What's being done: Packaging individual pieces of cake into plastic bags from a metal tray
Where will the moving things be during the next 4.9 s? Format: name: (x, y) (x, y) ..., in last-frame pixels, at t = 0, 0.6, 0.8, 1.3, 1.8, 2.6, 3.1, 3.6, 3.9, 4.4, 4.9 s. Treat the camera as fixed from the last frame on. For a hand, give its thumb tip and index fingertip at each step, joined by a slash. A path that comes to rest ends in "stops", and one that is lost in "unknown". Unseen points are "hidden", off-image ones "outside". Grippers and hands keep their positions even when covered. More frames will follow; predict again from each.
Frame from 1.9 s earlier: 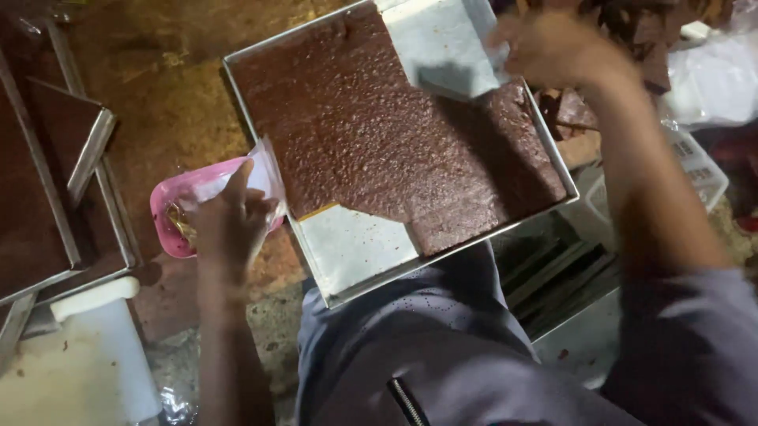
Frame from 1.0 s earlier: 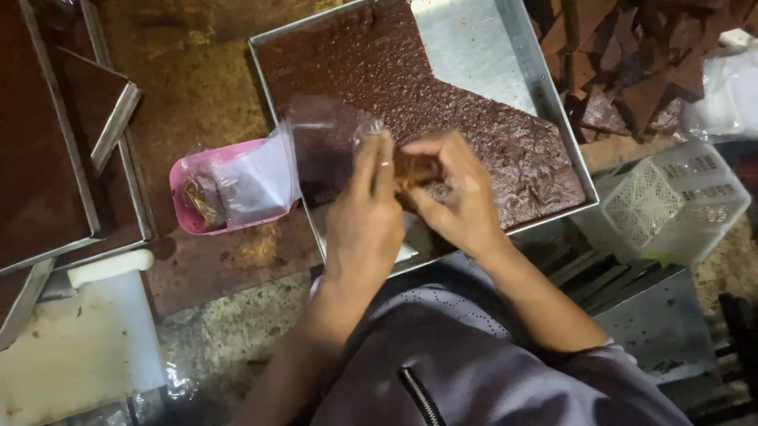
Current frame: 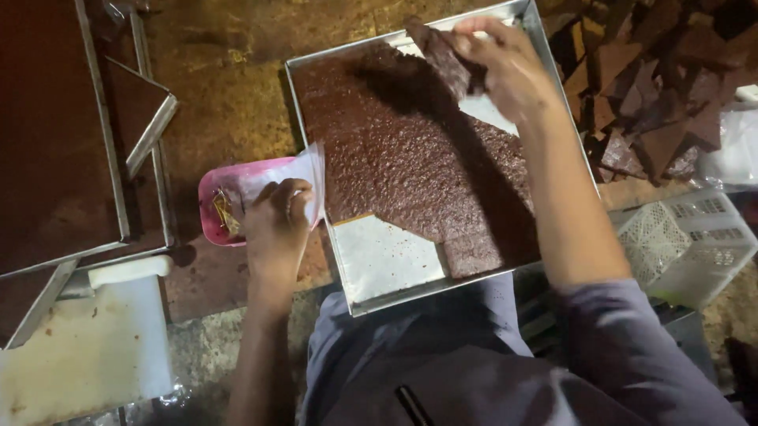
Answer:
brown cake slice: (443, 59) (455, 200) (455, 196) (419, 202) (432, 177) (475, 119) hidden hidden hidden hidden hidden
brown cake slice: hidden hidden hidden hidden hidden hidden (413, 45) (427, 207) (448, 179) (424, 220) (472, 48)
clear plastic bag: hidden (292, 174) (294, 174) (351, 138) (367, 163) (462, 126) hidden hidden hidden hidden hidden
clear plastic bag: hidden hidden hidden hidden hidden hidden hidden (320, 174) (302, 173) (357, 153) (459, 68)
left hand: (298, 198)/(304, 187) (299, 197)/(300, 186) (288, 200)/(302, 187) (375, 224)/(382, 154) (407, 223)/(416, 154) (302, 182)/(296, 160) (307, 192)/(305, 193) (320, 188)/(323, 175) (290, 184)/(291, 177) (399, 226)/(390, 156) (338, 207)/(357, 160)
right hand: (456, 46)/(460, 36) (472, 217)/(479, 165) (477, 210)/(477, 174) (428, 217)/(447, 181) (441, 190)/(453, 162) (501, 119)/(482, 119) (410, 75)/(428, 62) (453, 199)/(435, 185) (457, 210)/(454, 172) (424, 231)/(428, 196) (459, 72)/(457, 61)

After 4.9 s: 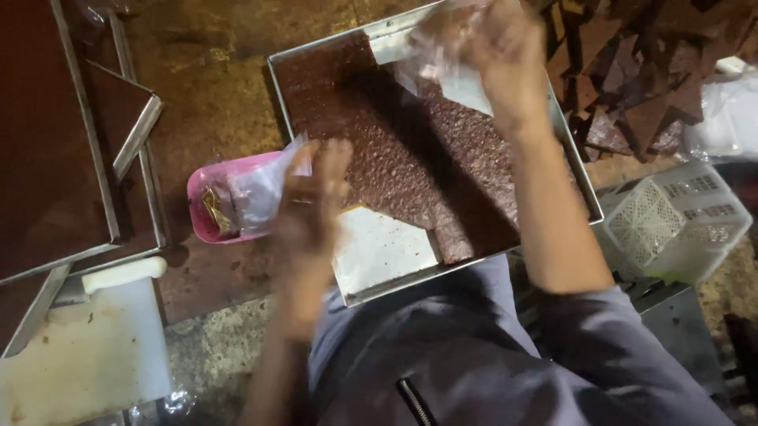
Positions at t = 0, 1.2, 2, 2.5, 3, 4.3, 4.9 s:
brown cake slice: hidden (350, 49) (361, 44) (364, 53) (415, 107) hidden hidden
brown cake slice: hidden hidden hidden hidden hidden (345, 69) (384, 170)
left hand: (326, 199)/(341, 150) (398, 208)/(404, 138) (292, 196)/(288, 179) (285, 192)/(295, 172) (273, 193)/(275, 173) (289, 194)/(287, 178) (285, 188)/(287, 174)
right hand: (437, 58)/(433, 47) (409, 183)/(420, 178) (359, 35)/(366, 28) (355, 45)/(374, 54) (415, 133)/(420, 111) (337, 70)/(358, 57) (411, 190)/(386, 145)

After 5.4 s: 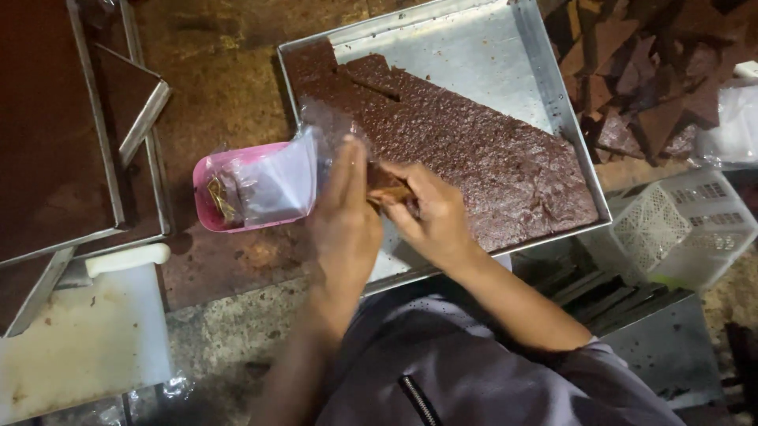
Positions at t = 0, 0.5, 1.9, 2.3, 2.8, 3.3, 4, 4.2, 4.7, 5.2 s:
brown cake slice: (372, 75) (372, 75) (410, 133) hidden hidden hidden hidden hidden hidden hidden
brown cake slice: hidden hidden hidden (331, 61) (408, 126) (455, 173) hidden hidden hidden hidden
brown cake slice: hidden hidden hidden hidden (309, 56) (309, 56) (309, 56) (311, 59) (354, 120) (384, 130)
clear plastic bag: hidden (299, 159) (407, 122) hidden hidden hidden hidden hidden hidden hidden
clear plastic bag: hidden hidden hidden (292, 159) (292, 154) (312, 118) outside hidden hidden hidden
clear plastic bag: hidden hidden hidden hidden hidden hidden hidden (296, 162) (293, 157) (364, 126)
left hand: (359, 196)/(359, 148) (297, 172)/(282, 140) (390, 196)/(405, 132) (295, 185)/(300, 175) (283, 183)/(302, 151) (347, 181)/(349, 130) (317, 161)/(320, 142) (303, 185)/(295, 145) (285, 198)/(302, 167) (402, 211)/(420, 159)
right hand: (383, 201)/(387, 173) (435, 5)/outside (416, 143)/(400, 140) (305, 54)/(327, 47) (432, 128)/(420, 98) (465, 193)/(467, 150) (446, 11)/outside (317, 55)/(333, 64) (386, 125)/(361, 101) (391, 136)/(387, 104)

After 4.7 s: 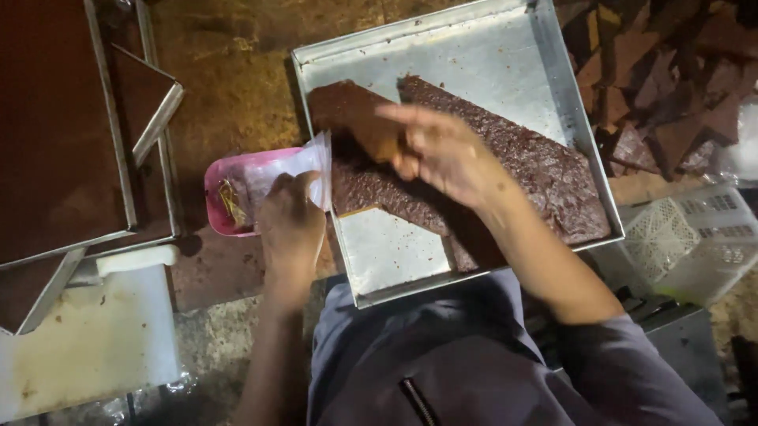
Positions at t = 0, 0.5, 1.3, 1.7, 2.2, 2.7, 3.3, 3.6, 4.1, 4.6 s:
brown cake slice: (377, 133) (407, 144) hidden hidden hidden hidden hidden hidden hidden hidden
brown cake slice: (419, 92) (419, 92) (433, 122) (456, 161) (426, 190) (419, 3) hidden hidden hidden hidden
brown cake slice: hidden hidden hidden hidden hidden hidden (405, 144) (410, 198) (416, 174) hidden
clear plastic bag: (308, 163) (383, 137) hidden hidden hidden hidden hidden hidden hidden hidden
clear plastic bag: hidden hidden (305, 164) (309, 163) (357, 136) (407, 5) hidden hidden hidden hidden
clear plastic bag: hidden hidden hidden hidden hidden (312, 166) (310, 162) (341, 136) (401, 162) hidden
left hand: (299, 204)/(316, 173) (419, 223)/(441, 172) (306, 181)/(302, 180) (306, 188)/(319, 180) (398, 210)/(406, 153) (305, 182)/(300, 153) (303, 203)/(320, 169) (379, 211)/(377, 144) (431, 243)/(462, 181) (313, 198)/(310, 185)
right hand: (406, 137)/(380, 110) (410, 147)/(408, 115) (436, 136)/(441, 111) (471, 161)/(461, 145) (414, 197)/(425, 166) (421, 23)/outside (431, 119)/(419, 98) (431, 214)/(427, 178) (413, 192)/(427, 193) (382, 114)/(385, 101)

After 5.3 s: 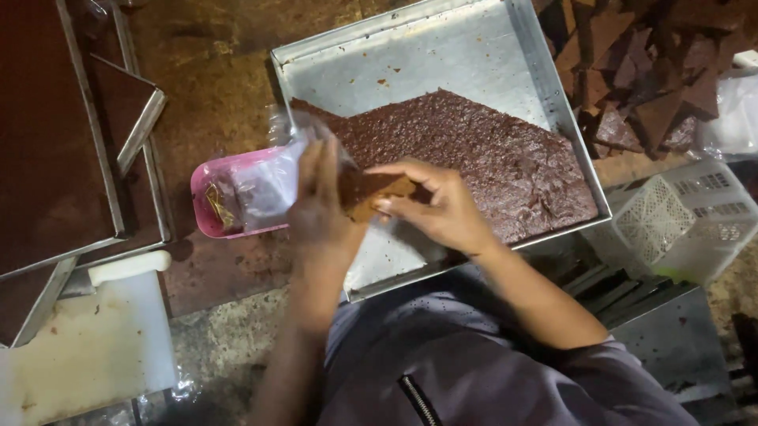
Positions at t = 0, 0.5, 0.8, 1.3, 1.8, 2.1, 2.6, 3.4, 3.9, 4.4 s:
brown cake slice: (313, 115) (313, 115) (307, 111) (357, 194) hidden hidden hidden hidden hidden hidden
brown cake slice: hidden hidden hidden (331, 135) (331, 135) (320, 129) (385, 192) hidden hidden hidden
brown cake slice: hidden hidden hidden hidden hidden hidden hidden (332, 165) (331, 146) (352, 165)
clear plastic bag: hidden hidden hidden hidden (302, 163) (296, 162) (318, 140) hidden hidden hidden
left hand: (353, 191)/(339, 131) (286, 177)/(278, 144) (295, 180)/(294, 184) (338, 197)/(313, 151) (292, 177)/(283, 143) (301, 184)/(287, 185) (378, 208)/(348, 144) (301, 188)/(283, 152) (285, 190)/(300, 173) (289, 185)/(299, 167)
right hand: (378, 206)/(369, 167) outside (303, 129)/(308, 111) (378, 212)/(352, 178) (356, 52)/(358, 30) (323, 155)/(328, 121) (402, 210)/(399, 167) outside (337, 158)/(333, 130) (352, 163)/(337, 120)

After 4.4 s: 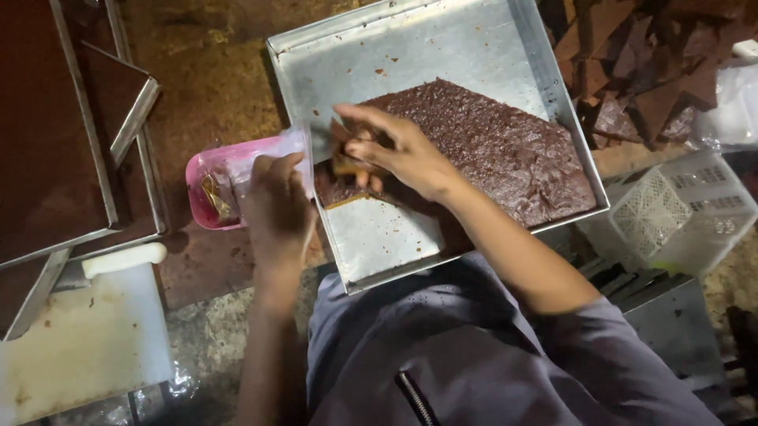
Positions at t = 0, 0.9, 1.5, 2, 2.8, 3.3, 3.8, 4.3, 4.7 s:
brown cake slice: (335, 189) (337, 183) (432, 159) (400, 180) hidden hidden hidden hidden hidden
brown cake slice: hidden hidden hidden hidden hidden (405, 146) (403, 160) (400, 180) (531, 19)
clear plastic bag: hidden (288, 155) (290, 155) (305, 155) hidden hidden hidden hidden hidden
clear plastic bag: hidden hidden hidden hidden (290, 156) (286, 154) (289, 156) (349, 151) (505, 21)
left hand: (289, 175)/(299, 158) (294, 186)/(293, 153) (277, 191)/(288, 173) (372, 203)/(351, 120) (297, 179)/(290, 134) (301, 156)/(278, 164) (277, 178)/(280, 169) (376, 195)/(378, 154) (333, 183)/(340, 138)
right hand: (354, 153)/(338, 108) (350, 191)/(360, 166) (433, 135)/(448, 123) (412, 195)/(414, 164) (434, 102)/(404, 73) (423, 134)/(411, 122) (433, 168)/(409, 147) (392, 195)/(397, 157) (498, 57)/outside

